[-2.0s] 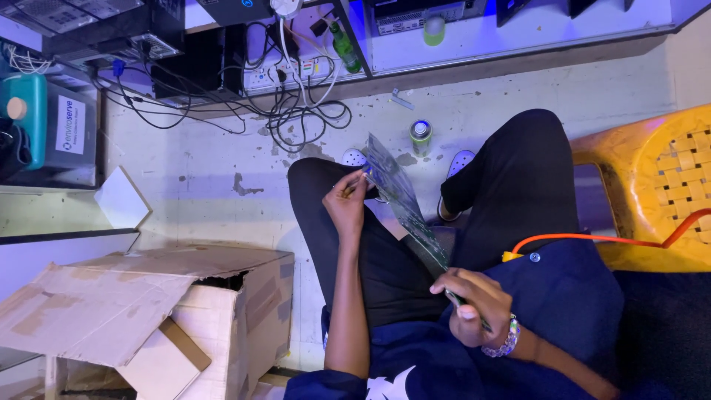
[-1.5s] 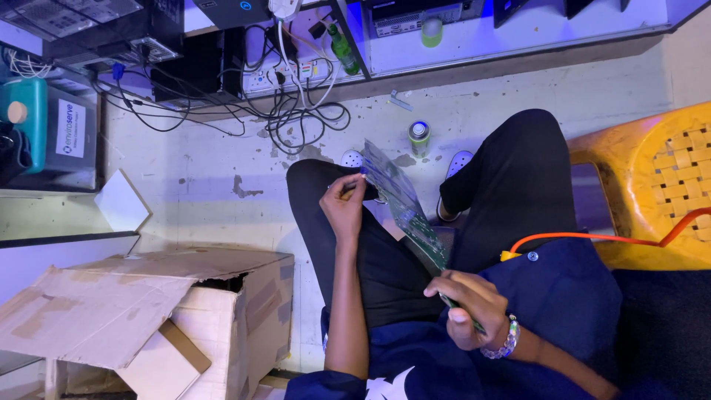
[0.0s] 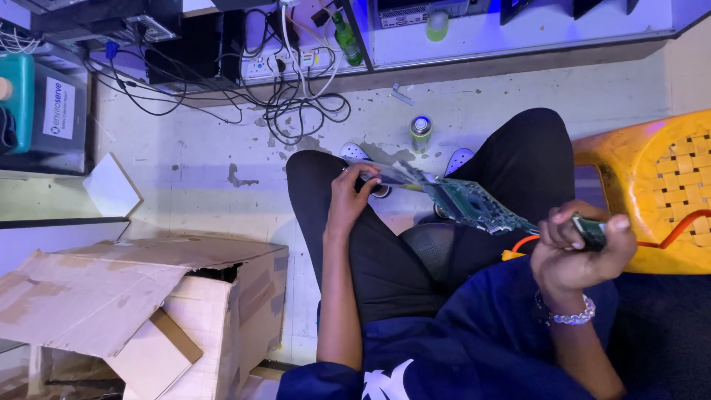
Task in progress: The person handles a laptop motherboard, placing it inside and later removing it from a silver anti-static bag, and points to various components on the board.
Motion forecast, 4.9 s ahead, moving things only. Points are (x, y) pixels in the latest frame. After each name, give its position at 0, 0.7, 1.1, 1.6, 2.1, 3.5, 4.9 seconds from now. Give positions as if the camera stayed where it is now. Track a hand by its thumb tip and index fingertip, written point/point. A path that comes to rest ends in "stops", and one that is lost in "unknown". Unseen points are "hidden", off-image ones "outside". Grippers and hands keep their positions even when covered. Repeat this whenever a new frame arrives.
green laptop motherboard: (480, 208) (493, 193) (513, 183) (519, 180) (520, 184) (520, 188) (439, 223)
silver anti-static bag: (398, 176) (391, 183) (419, 207) (430, 219) (436, 210) (408, 170) (401, 183)
left hand: (378, 184)/(377, 170) (387, 189)/(374, 171) (393, 189)/(395, 190) (460, 275)/(453, 255) (462, 281)/(461, 247) (401, 197)/(393, 178) (400, 170)/(393, 164)
right hand: (624, 223)/(560, 223) (645, 231)/(581, 224) (688, 239)/(622, 230) (692, 232)/(629, 213) (696, 235)/(629, 218) outside/(644, 246) (551, 328)/(513, 294)

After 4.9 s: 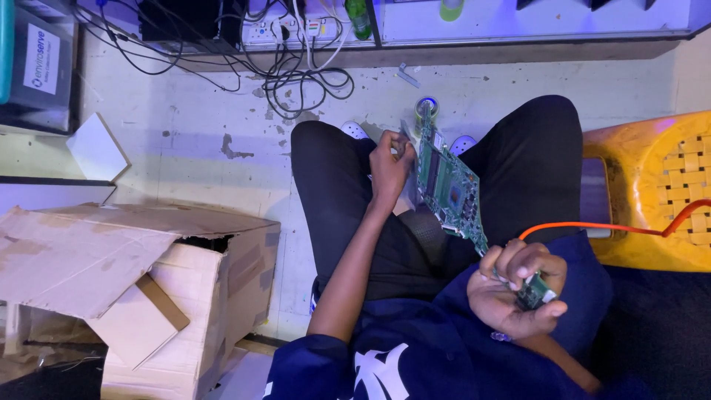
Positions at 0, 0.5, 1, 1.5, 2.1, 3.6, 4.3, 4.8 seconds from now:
green laptop motherboard: (454, 198) (434, 198) (419, 194) (427, 201) (424, 211) (437, 202) (445, 195) (469, 185)
silver anti-static bag: (409, 161) (405, 165) (395, 149) (404, 157) (402, 181) (407, 182) (360, 144) (365, 136)
left hand: (409, 148)/(403, 141) (397, 142)/(391, 142) (380, 143)/(373, 123) (381, 152)/(389, 136) (384, 159)/(385, 156) (389, 166)/(396, 162) (407, 164)/(410, 157) (437, 147)/(447, 132)
right hand: (562, 307)/(524, 273) (510, 285)/(472, 268) (481, 293)/(448, 280) (482, 282)/(450, 269) (467, 275)/(441, 266) (512, 243)/(481, 238) (557, 218)/(514, 219) (635, 200)/(593, 205)

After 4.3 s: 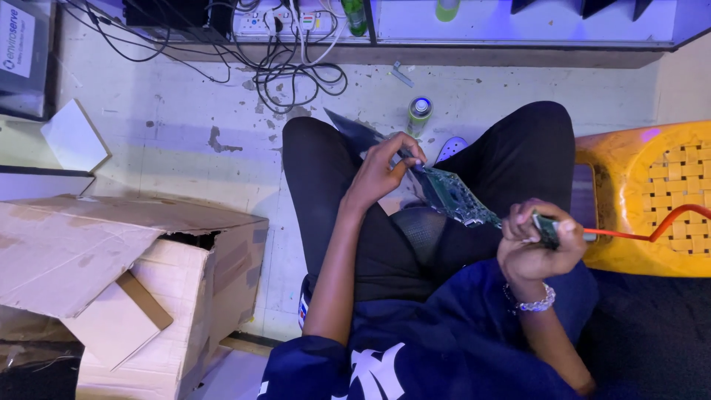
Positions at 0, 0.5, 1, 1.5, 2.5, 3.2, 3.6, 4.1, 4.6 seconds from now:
green laptop motherboard: (453, 197) (476, 187) (474, 189) (428, 182) (396, 177) (413, 155) (436, 137) (454, 132) (439, 147)
silver anti-static bag: (367, 142) (374, 134) (372, 134) (328, 143) (314, 118) (342, 73) (373, 52) (399, 45) (390, 60)
left hand: (413, 165)/(417, 157) (447, 148)/(458, 133) (483, 144)/(506, 127) (453, 129)/(451, 106) (452, 123)/(447, 81) (298, 135)/(298, 117) (360, 134)/(358, 111) (388, 146)/(400, 135) (361, 137)/(389, 139)
right hand: (568, 223)/(523, 222) (643, 207)/(600, 210) (637, 197)/(614, 202) (602, 172)/(548, 142) (525, 180)/(450, 194) (543, 188)/(483, 213) (549, 182)/(503, 200) (548, 179)/(514, 206) (535, 181)/(506, 217)

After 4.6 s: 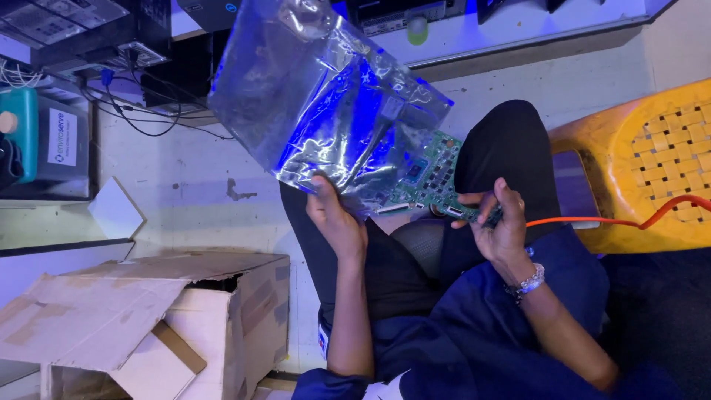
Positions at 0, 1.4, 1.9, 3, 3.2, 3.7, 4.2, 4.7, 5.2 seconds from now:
green laptop motherboard: (409, 167) (386, 183) (373, 212) (409, 142) (413, 127) (424, 128) (423, 129) (391, 160) (345, 199)
silver anti-static bag: (328, 106) (320, 142) (277, 189) (359, 100) (374, 99) (383, 106) (383, 106) (351, 130) (307, 183)
left hand: (316, 175)/(343, 172) (322, 169)/(278, 151) (381, 187)/(370, 186) (361, 192)/(361, 186) (382, 196)/(384, 193) (398, 204)/(400, 203) (402, 212)/(403, 210) (386, 200)/(382, 188) (407, 201)/(399, 195)
right hand: (504, 182)/(485, 222) (485, 192)/(476, 234) (442, 209)/(447, 244) (494, 186)/(482, 227) (490, 189)/(479, 226) (497, 193)/(485, 228) (497, 197)/(485, 234) (484, 197)/(473, 240) (439, 220)/(439, 259)

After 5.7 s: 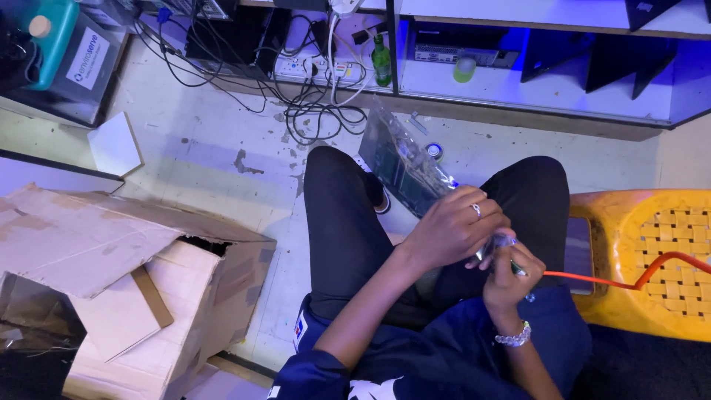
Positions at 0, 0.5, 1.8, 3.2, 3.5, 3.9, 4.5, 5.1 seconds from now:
green laptop motherboard: (420, 187) (454, 185) (436, 148) (436, 146) (456, 153) (465, 152) (475, 146) (488, 143)
silver anti-static bag: (409, 161) (432, 163) (418, 121) (429, 137) (449, 148) (459, 144) (474, 137) (487, 132)
left hand: (505, 223)/(501, 219) (357, 146)/(335, 137) (366, 154)/(379, 172) (374, 154)/(385, 168) (461, 238)/(431, 159) (473, 205)/(443, 159) (474, 197)/(466, 184) (470, 195)/(464, 196)
right hand: (497, 237)/(482, 267) (531, 227)/(517, 251) (503, 222)/(490, 215) (491, 231)/(483, 214) (497, 220)/(487, 217) (501, 219)/(494, 216) (493, 219)/(486, 211) (494, 221)/(493, 220)

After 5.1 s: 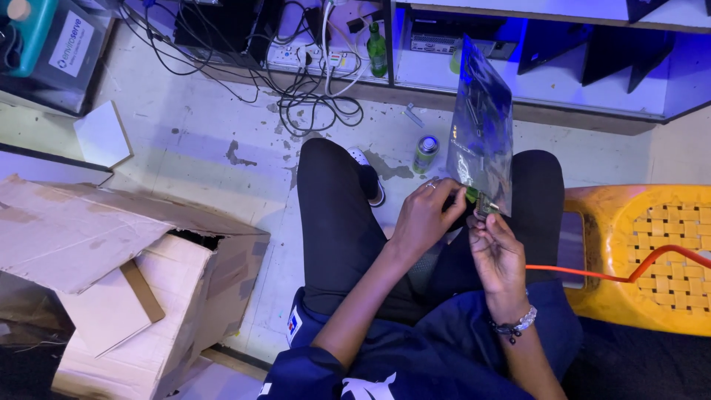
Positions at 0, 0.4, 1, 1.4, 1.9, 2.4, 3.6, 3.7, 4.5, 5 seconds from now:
green laptop motherboard: (483, 139) (475, 137) (498, 131) (470, 125) (435, 128) (412, 137) (431, 134) (428, 138) (419, 139) (446, 120)
silver anti-static bag: (482, 128) (474, 126) (500, 124) (470, 116) (432, 119) (404, 122) (431, 126) (428, 129) (419, 131) (447, 112)
left hand: (465, 192)/(459, 192) (465, 203)/(458, 209) (466, 193)/(456, 172) (480, 208)/(488, 202) (404, 164)/(386, 147) (407, 173)/(398, 165) (388, 182)/(394, 207) (380, 179)/(384, 215) (377, 189)/(378, 218) (422, 189)/(401, 215)
right hand: (489, 218)/(487, 217) (485, 220)/(483, 218) (478, 226)/(483, 209) (465, 238)/(469, 225) (448, 246)/(451, 235) (444, 236)/(440, 228) (460, 224)/(455, 217) (460, 227)/(456, 218) (458, 236)/(453, 223) (460, 237)/(454, 228)

